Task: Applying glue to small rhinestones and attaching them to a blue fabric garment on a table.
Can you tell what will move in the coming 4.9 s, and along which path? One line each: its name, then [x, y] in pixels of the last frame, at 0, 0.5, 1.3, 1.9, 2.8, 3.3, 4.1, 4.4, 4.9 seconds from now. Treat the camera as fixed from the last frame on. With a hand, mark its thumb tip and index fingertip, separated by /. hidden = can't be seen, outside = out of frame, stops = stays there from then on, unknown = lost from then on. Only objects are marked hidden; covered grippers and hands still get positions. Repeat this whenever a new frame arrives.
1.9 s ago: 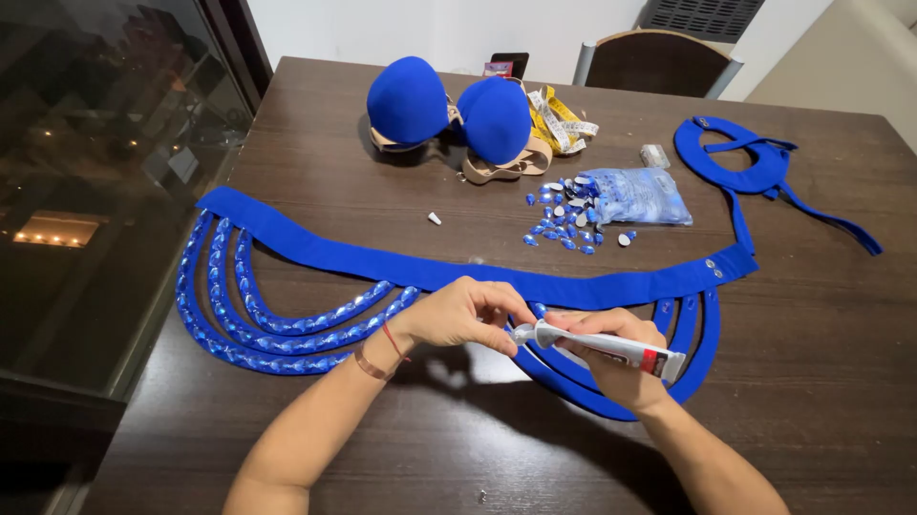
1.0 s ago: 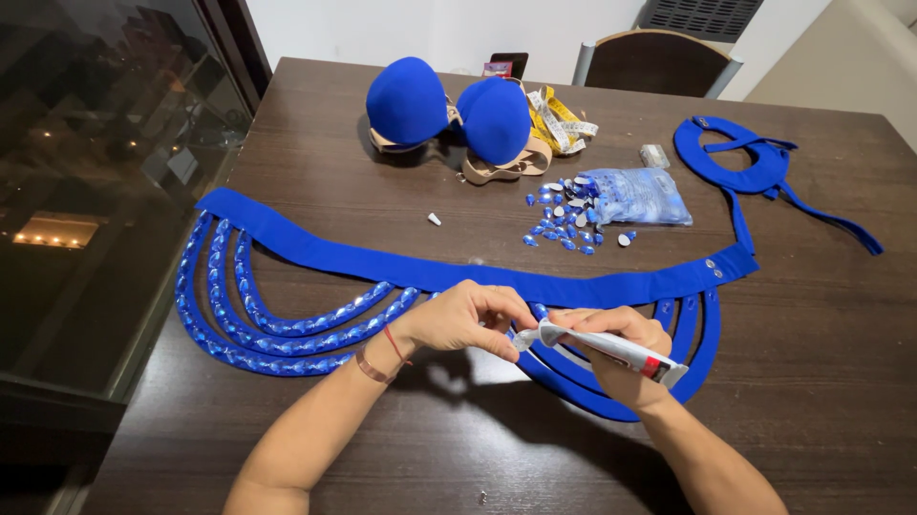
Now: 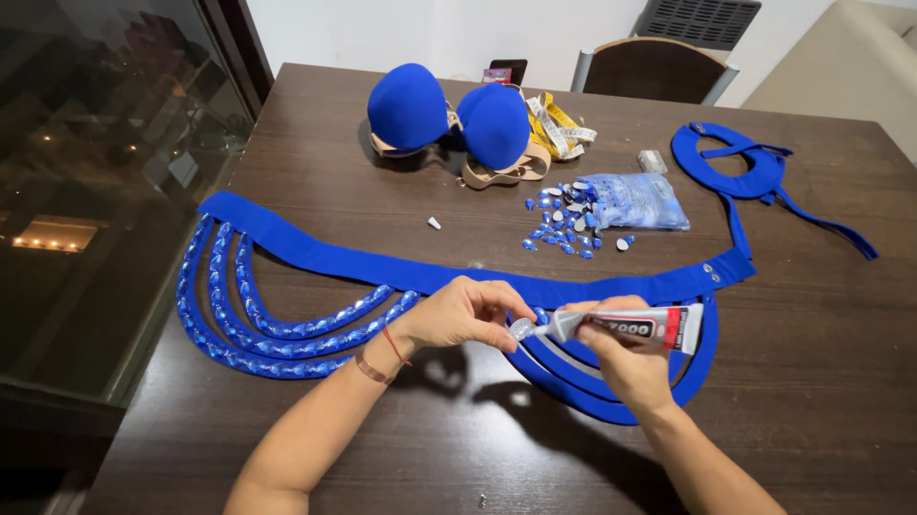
B-7000 glue tube: [625, 326] [519, 435] [520, 428] stops
blue teardrop rhinestone: [521, 329] [533, 326] [549, 328] [556, 329] stops
left hand: [518, 351]/[531, 319] [528, 341]/[540, 319] [538, 388]/[532, 389] [504, 322]/[514, 302] [513, 327]/[516, 305] [514, 328]/[516, 305] [506, 323]/[504, 299] [501, 318]/[500, 296] [508, 281]/[498, 268]
right hand: [582, 329]/[598, 314] [531, 457]/[507, 417] [541, 401]/[551, 404] [551, 334]/[564, 327] [546, 336]/[559, 324] [548, 330]/[557, 326] [562, 274]/[571, 267] [580, 222]/[572, 220] [538, 238]/[551, 211]

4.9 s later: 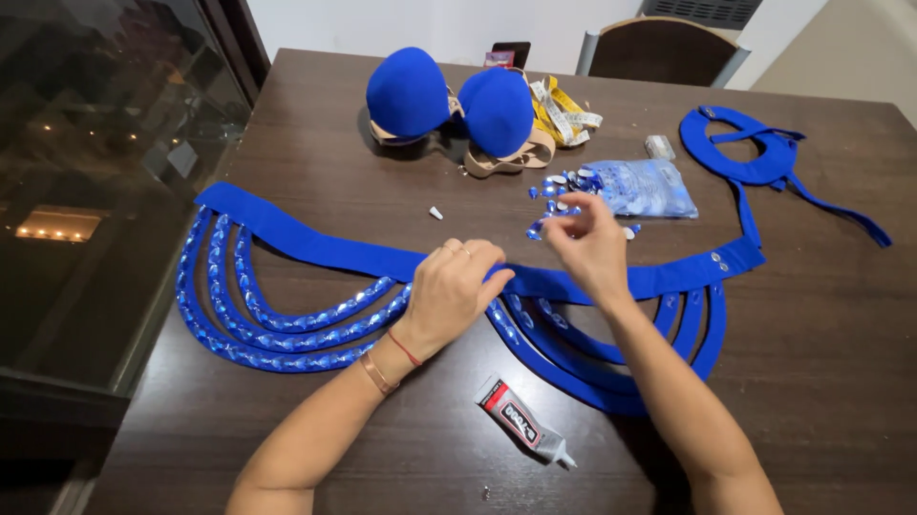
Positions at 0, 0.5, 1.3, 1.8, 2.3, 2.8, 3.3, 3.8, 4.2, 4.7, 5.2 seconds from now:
B-7000 glue tube: [523, 423] [523, 423] [529, 413] [634, 310] [642, 370] [636, 386] [638, 386] [643, 388] [650, 387] [541, 430] [512, 427]
blue teardrop rhinestone: hidden hidden [393, 222] [529, 302] [549, 339] [556, 347] [555, 345] [554, 343] [552, 340] [532, 301] [560, 389]
left hand: [512, 271]/[501, 258] [503, 274]/[507, 264] [397, 223]/[382, 209] [523, 308]/[525, 284] [543, 349]/[550, 328] [548, 356]/[555, 336] [547, 356]/[554, 337] [545, 354]/[552, 335] [544, 351]/[549, 331] [522, 312]/[523, 288] [551, 394]/[562, 381]
right hand: [542, 226]/[556, 198] [513, 276]/[530, 245] [520, 432]/[540, 408] [643, 299]/[619, 295] [596, 361]/[608, 350] [594, 363]/[605, 361] [601, 362]/[604, 362] [601, 364]/[607, 364] [609, 362]/[616, 360] [557, 447]/[527, 399] [572, 382]/[544, 406]

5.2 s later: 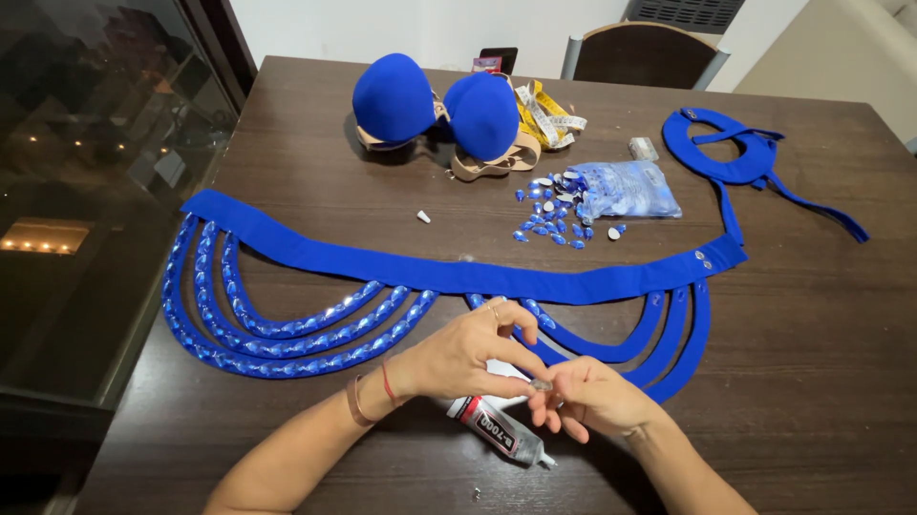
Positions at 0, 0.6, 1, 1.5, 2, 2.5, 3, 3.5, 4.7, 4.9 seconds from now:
blue teardrop rhinestone: [540, 385] [537, 362] [535, 351] [533, 339] stops
left hand: [535, 392]/[546, 378] [527, 408]/[538, 401] [525, 410]/[543, 400] [492, 311]/[506, 301] [491, 313]/[503, 303] [490, 313]/[500, 304] [491, 313]/[497, 304] [488, 305]/[492, 297] [493, 271]/[509, 273] [489, 282]/[502, 272]
right hand: [557, 380]/[531, 405] [542, 404]/[529, 405] [542, 401]/[536, 404] [537, 347]/[537, 337] [528, 345]/[529, 337] [525, 346]/[528, 338] [522, 341]/[524, 334] [564, 276]/[564, 267] [505, 264]/[501, 261] [502, 281]/[501, 282]

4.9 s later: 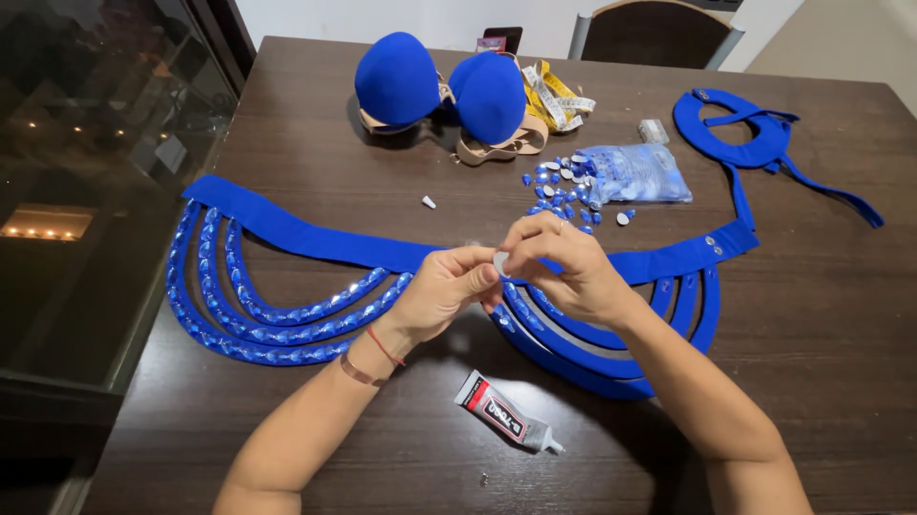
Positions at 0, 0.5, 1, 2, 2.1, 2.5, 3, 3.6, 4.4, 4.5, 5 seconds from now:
B-7000 glue tube: [506, 413] [506, 413] [506, 413] [504, 417] [504, 418] [524, 396] [642, 327] [632, 362] [636, 368] [637, 364] [644, 364]
blue teardrop rhinestone: [502, 263] [502, 274] [510, 272] [499, 260] [498, 261] [497, 260] [536, 316] [547, 331] stops
left hand: [495, 268]/[508, 258] [504, 281]/[508, 258] [515, 279]/[513, 258] [497, 271]/[497, 254] [497, 272]/[497, 256] [495, 271]/[496, 253] [536, 324]/[538, 305] [543, 341]/[548, 326] [541, 339]/[546, 324] [541, 340]/[549, 325] [539, 336]/[544, 320]
right hand: [509, 266]/[508, 267] [519, 275]/[511, 245] [539, 327]/[541, 320] [499, 455]/[511, 388] [500, 456]/[503, 395] [527, 385]/[530, 397] [598, 339]/[620, 325] [584, 346]/[592, 339] [589, 349]/[596, 344] stops

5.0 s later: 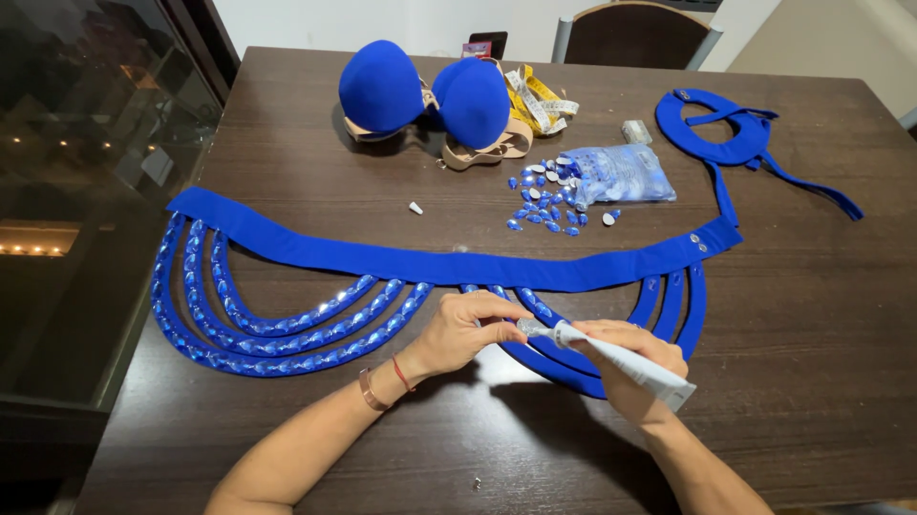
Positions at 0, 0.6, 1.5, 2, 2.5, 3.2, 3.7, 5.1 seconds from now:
B-7000 glue tube: [623, 362] [514, 402] [498, 396] stops
blue teardrop rhinestone: [527, 328] [512, 304] [536, 350] [565, 313] [560, 322] stops
left hand: [525, 337]/[529, 321] [511, 312]/[512, 289] [534, 358]/[547, 342] [516, 309]/[522, 280] [513, 306]/[519, 280] [509, 301]/[514, 274] [510, 302]/[514, 275] [451, 309]/[461, 276]
right hand: [578, 346]/[585, 341] [511, 439]/[500, 379] [545, 349]/[536, 350] [568, 321]/[568, 311] [564, 329]/[564, 324] [572, 333]/[575, 311] [556, 324]/[561, 320] [564, 353]/[563, 308]

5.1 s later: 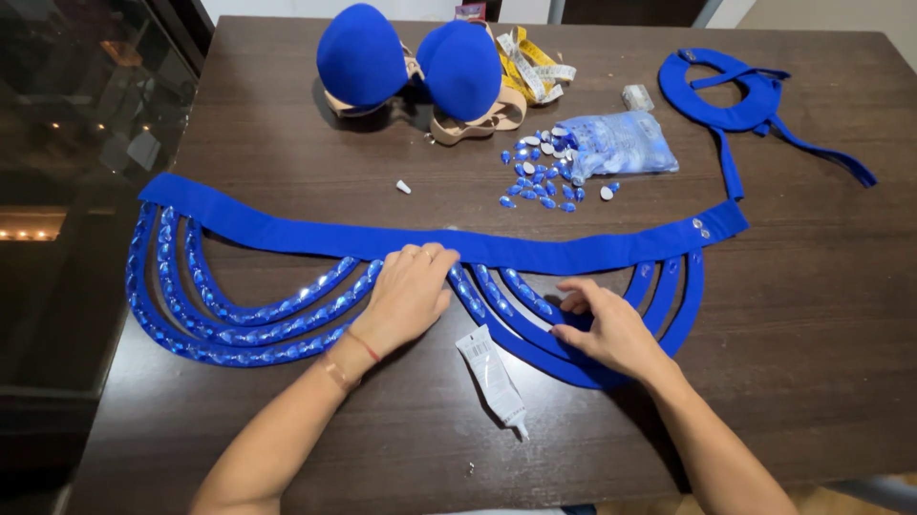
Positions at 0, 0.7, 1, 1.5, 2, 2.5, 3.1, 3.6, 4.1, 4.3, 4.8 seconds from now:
left hand: [442, 292]/[453, 257] [453, 325]/[467, 311] [447, 322]/[462, 305] [440, 313]/[458, 293] [442, 314]/[459, 292] [442, 317]/[457, 300] [453, 328]/[464, 310] [452, 319]/[453, 314] [483, 329]/[490, 297] stops
right hand: [560, 334]/[559, 289] [495, 321]/[486, 312] [496, 314]/[487, 303] [489, 305]/[476, 294] [486, 312]/[473, 296] [498, 306]/[492, 298] [482, 315]/[485, 308] [526, 285]/[526, 281] [500, 313]/[508, 303] stops

